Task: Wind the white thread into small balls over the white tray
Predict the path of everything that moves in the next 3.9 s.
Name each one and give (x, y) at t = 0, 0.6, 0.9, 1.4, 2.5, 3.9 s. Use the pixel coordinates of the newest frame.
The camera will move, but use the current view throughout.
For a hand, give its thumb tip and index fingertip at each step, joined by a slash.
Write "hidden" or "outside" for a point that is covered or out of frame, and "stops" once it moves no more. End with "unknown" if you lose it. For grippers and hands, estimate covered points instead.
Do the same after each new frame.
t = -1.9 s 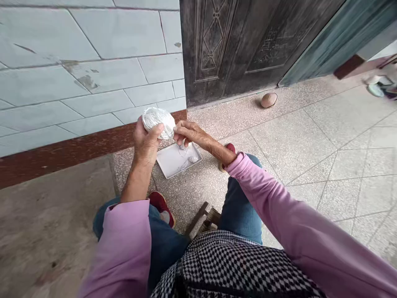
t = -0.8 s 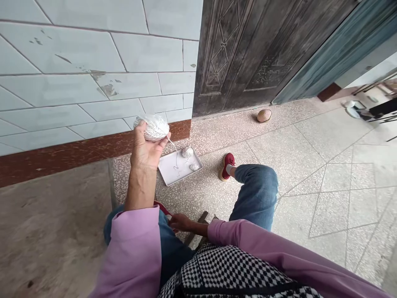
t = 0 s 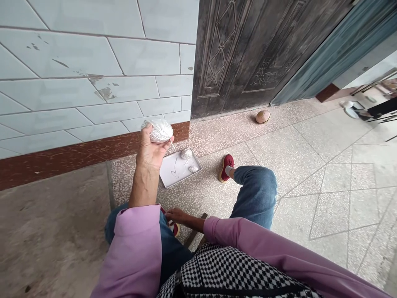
large white thread ball: (158, 131) (157, 129) (159, 130) (159, 132) (165, 131) (182, 137)
left hand: (151, 120)/(153, 124) (150, 120)/(152, 123) (153, 120)/(154, 124) (151, 121)/(152, 123) (160, 123)/(160, 124) (189, 140)/(180, 130)

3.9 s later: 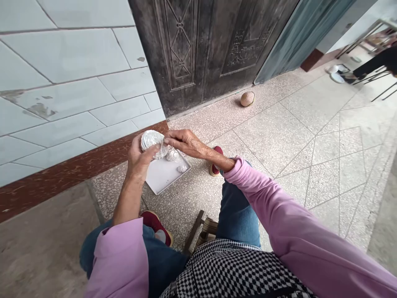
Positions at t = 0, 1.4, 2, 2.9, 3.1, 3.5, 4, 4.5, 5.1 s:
large white thread ball: (154, 144) (163, 147) (158, 149) (164, 152) (169, 155) (163, 150) (140, 147) (141, 146) (167, 159)
left hand: (161, 146)/(152, 135) (161, 141)/(162, 134) (154, 144)/(157, 142) (168, 153)/(163, 141) (169, 156)/(168, 144) (155, 147)/(164, 140) (133, 140)/(140, 136) (142, 139)/(132, 136) (165, 149)/(172, 144)
right hand: (154, 142)/(167, 148) (163, 133)/(170, 139) (156, 140)/(166, 145) (153, 133)/(178, 139) (152, 134)/(176, 138) (146, 129)/(170, 133) (152, 146)/(161, 151) (154, 166)/(158, 171) (151, 137)/(174, 141)

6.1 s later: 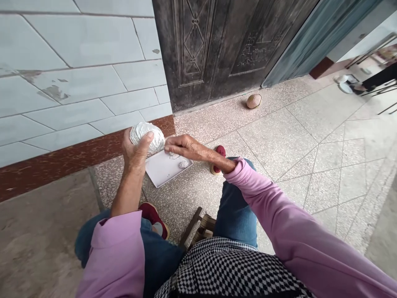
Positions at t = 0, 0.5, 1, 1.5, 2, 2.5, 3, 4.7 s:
large white thread ball: (148, 137) (178, 150) (171, 147) (177, 145) (172, 144) (147, 135) (166, 143) (166, 143)
left hand: (153, 130)/(141, 128) (174, 142)/(179, 139) (168, 141)/(172, 140) (175, 141)/(176, 135) (167, 137)/(173, 134) (142, 127)/(149, 127) (173, 141)/(160, 134) (168, 139)/(164, 134)
right hand: (158, 149)/(170, 154) (169, 129)/(189, 134) (163, 124)/(187, 130) (160, 122)/(186, 129) (159, 120)/(179, 128) (159, 149)/(169, 153) (160, 139)/(184, 141) (163, 138)/(181, 139)

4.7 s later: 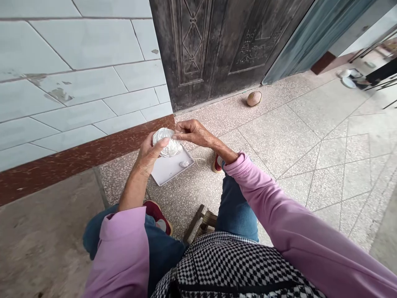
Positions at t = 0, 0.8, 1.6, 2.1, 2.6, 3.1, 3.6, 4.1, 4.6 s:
large white thread ball: (166, 142) (171, 152) (147, 134) (161, 139) (174, 143) (167, 140) (149, 134) (161, 140) (168, 143)
left hand: (169, 137)/(164, 133) (176, 151)/(174, 141) (153, 123)/(153, 126) unknown
right hand: (164, 136)/(181, 137) (179, 126)/(188, 129) (161, 154)/(168, 158) (163, 130)/(181, 135) (158, 120)/(178, 127) (159, 118)/(176, 127) (164, 143)/(168, 148) (163, 140)/(181, 140) (160, 137)/(183, 137)

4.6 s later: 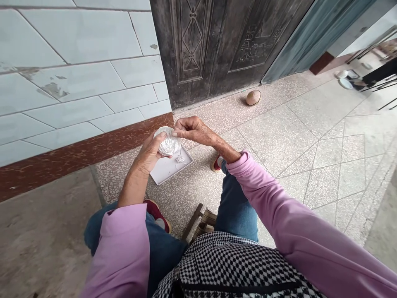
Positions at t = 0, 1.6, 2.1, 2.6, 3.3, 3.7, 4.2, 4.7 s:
large white thread ball: (167, 142) (138, 128) (152, 133) (167, 141) (148, 137) (165, 148) (140, 132) (135, 132)
left hand: (169, 131)/(170, 133) (134, 125)/(137, 122) (159, 132)/(151, 126) (168, 135)/(172, 131) (149, 136)/(149, 125) (173, 149)/(169, 136) (120, 119)/(137, 120) (140, 126)/(129, 119)
right hand: (159, 135)/(183, 136) (160, 146)/(165, 148) (153, 139)/(168, 143) (156, 123)/(178, 130) (189, 117)/(189, 116) (164, 135)/(162, 134) (172, 137)/(178, 144) (168, 151)/(163, 148)

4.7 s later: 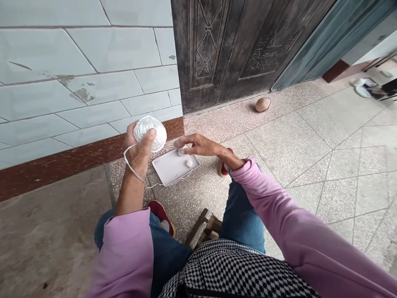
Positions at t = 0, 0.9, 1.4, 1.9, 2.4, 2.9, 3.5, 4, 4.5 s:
large white thread ball: (150, 134) (177, 144) (175, 142) (172, 140) (162, 136) (169, 141) (182, 145) (171, 136) (174, 137)
left hand: (155, 129)/(145, 122) (184, 146)/(176, 134) unknown
right hand: (178, 153)/(174, 150) (182, 112)/(191, 123) (169, 112)/(187, 126) (169, 120)/(182, 133) (166, 143)/(177, 150) (166, 133)/(182, 140) (164, 124)/(189, 128) (175, 130)/(182, 137) (175, 134)/(188, 141)

